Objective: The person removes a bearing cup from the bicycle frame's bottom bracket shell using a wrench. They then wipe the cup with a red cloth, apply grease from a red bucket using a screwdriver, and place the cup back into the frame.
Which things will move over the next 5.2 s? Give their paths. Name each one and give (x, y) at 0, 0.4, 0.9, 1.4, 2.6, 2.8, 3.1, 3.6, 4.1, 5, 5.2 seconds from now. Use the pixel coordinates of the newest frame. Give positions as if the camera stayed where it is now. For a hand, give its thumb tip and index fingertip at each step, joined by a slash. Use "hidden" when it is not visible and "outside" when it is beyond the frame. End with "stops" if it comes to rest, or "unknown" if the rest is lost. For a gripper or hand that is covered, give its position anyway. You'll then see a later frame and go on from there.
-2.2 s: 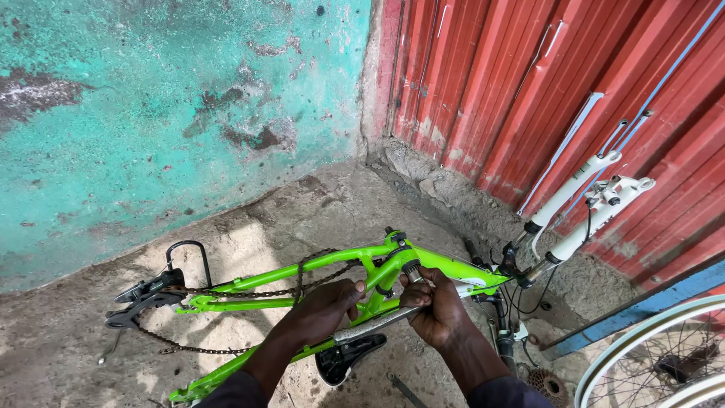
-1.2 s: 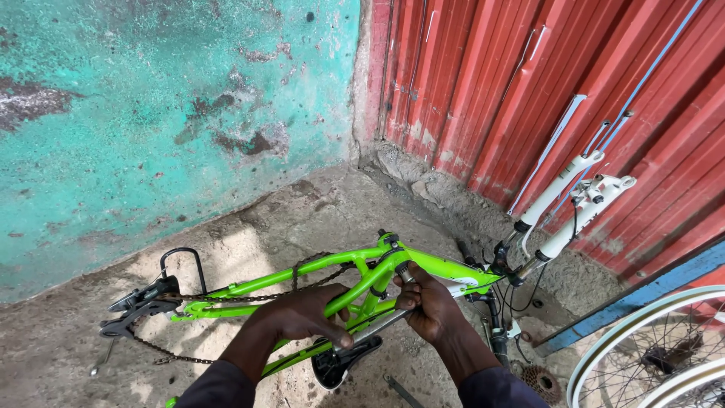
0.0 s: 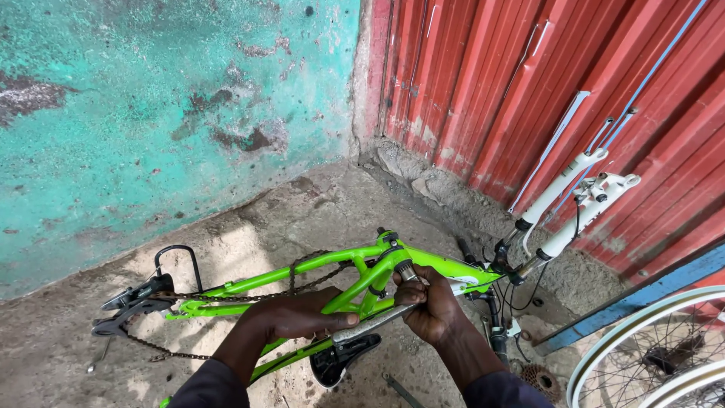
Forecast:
metal L-shaped socket wrench: (379, 320) (378, 323) (397, 332) (383, 316) (382, 317) (381, 317) (380, 316) (380, 319) (392, 335) (382, 326) (382, 325)
left hand: (351, 319)/(338, 322) (340, 348)/(332, 319) (358, 316)/(333, 298) (342, 314)/(349, 305) (342, 342)/(348, 312) (349, 347)/(342, 316) (347, 352)/(344, 310) (338, 345)/(331, 320) (361, 334)/(333, 298) (352, 347)/(343, 319) (352, 345)/(343, 321)

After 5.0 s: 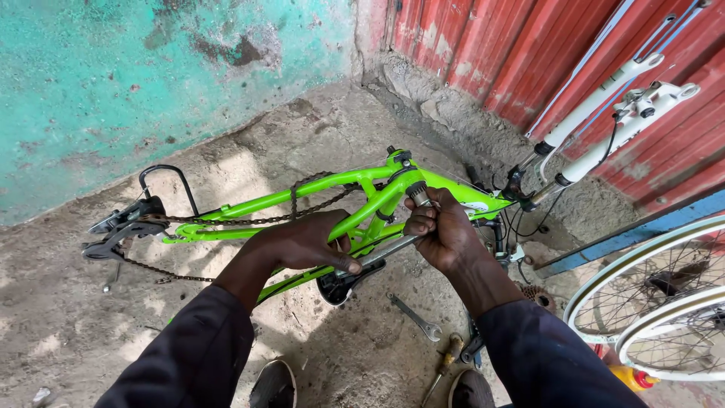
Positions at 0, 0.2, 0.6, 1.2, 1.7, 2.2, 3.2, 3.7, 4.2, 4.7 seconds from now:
metal L-shaped socket wrench: (390, 249) (390, 248) (387, 248) (391, 252) (421, 194) (419, 272) (394, 253) (394, 253) (393, 252) (390, 246)
left hand: (358, 270)/(347, 242) (358, 267)/(347, 244) (355, 260)/(348, 241) (351, 278)/(348, 244) (359, 254)/(337, 199) (364, 240)/(339, 215) (365, 235)/(353, 238) (366, 237)/(353, 239) (367, 235)/(354, 240) (375, 234)/(353, 242)
right hand: (428, 188)/(406, 198) (430, 189)/(408, 198) (431, 191)/(408, 198) (430, 182)/(407, 198) (410, 193)/(426, 202) (430, 197)/(424, 213) (429, 189)/(408, 199) (430, 188)/(409, 199) (430, 188)/(410, 198) (428, 180)/(406, 194)

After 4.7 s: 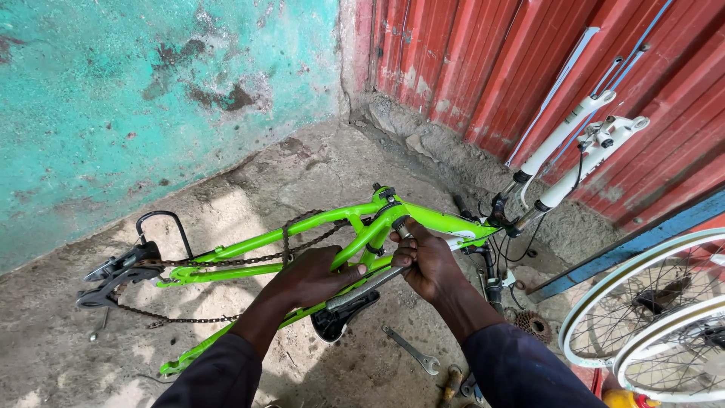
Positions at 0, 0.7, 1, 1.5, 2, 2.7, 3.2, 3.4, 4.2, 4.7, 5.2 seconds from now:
metal L-shaped socket wrench: (378, 281) (409, 295) (385, 291) (381, 283) (413, 235) (380, 284) (378, 282) (377, 278) (384, 289) stops
left hand: (362, 271)/(342, 279) (360, 265)/(341, 277) (362, 265)/(342, 277) (366, 269)/(344, 279) (365, 272)/(340, 280) (363, 268)/(337, 275) (359, 266)/(337, 277) (358, 249)/(347, 271) stops
right hand: (409, 216)/(390, 230) (404, 240)/(405, 246) (414, 228)/(397, 237) (415, 225)/(396, 233) (398, 240)/(415, 240) (412, 224)/(395, 233) (410, 224)/(395, 233) (413, 219)/(402, 230) (405, 226)/(395, 238) stops

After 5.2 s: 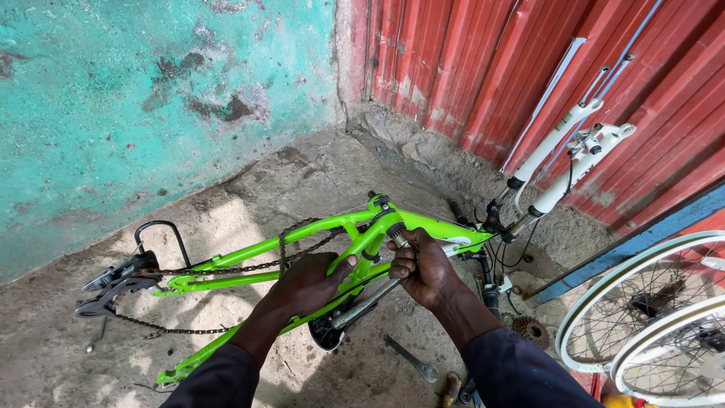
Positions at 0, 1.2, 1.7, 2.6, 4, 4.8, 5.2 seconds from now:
metal L-shaped socket wrench: (378, 295) (406, 243) (372, 290) (402, 238) (393, 295) (407, 241) (377, 293)
left hand: (349, 257)/(335, 286) (348, 257)/(338, 277) (351, 261)/(335, 281) (358, 269)/(333, 284) stops
right hand: (406, 232)/(390, 242) (391, 250)/(410, 246) (407, 233)/(392, 241) (391, 242)/(409, 236) (395, 237)/(397, 239) (395, 247)/(412, 242) (402, 228)/(400, 238)

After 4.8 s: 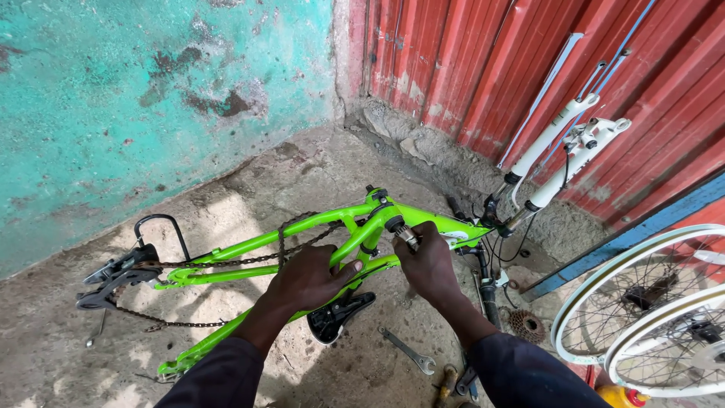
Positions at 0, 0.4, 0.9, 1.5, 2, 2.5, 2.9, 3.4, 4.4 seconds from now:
metal L-shaped socket wrench: (408, 237) (377, 288) (406, 236) (376, 286) (407, 234) (386, 297) (372, 286) (414, 294) (366, 392)
right hand: (397, 242)/(413, 237) (403, 223)/(401, 233) (397, 244)/(414, 238) (401, 224)/(403, 233) (399, 245)/(416, 232) (402, 236)/(399, 241) (404, 227)/(396, 233) (398, 250)/(412, 247) (387, 233)/(410, 224)

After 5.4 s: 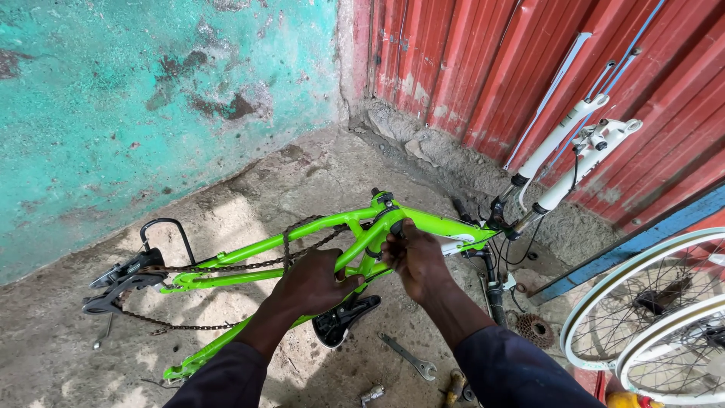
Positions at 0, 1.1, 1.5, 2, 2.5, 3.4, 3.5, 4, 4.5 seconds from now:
black bearing cup: (398, 229) (401, 227) (403, 228) (398, 229) (401, 232) (433, 273) (433, 283) (413, 310) (405, 306)
left hand: (358, 278)/(338, 281) (357, 279)/(336, 281) (355, 278)/(336, 282) (356, 278)/(337, 280) (356, 277)/(336, 280) (346, 283)/(352, 268) (369, 289)/(383, 290) (394, 316)/(418, 288) (398, 310)/(415, 288)
right hand: (410, 217)/(401, 230) (392, 229)/(409, 221) (390, 222)/(411, 227) (402, 222)/(406, 226) (404, 235)/(411, 227) (430, 291)/(437, 264) (428, 305)/(440, 272) (407, 336)/(417, 299) (399, 329)/(408, 316)

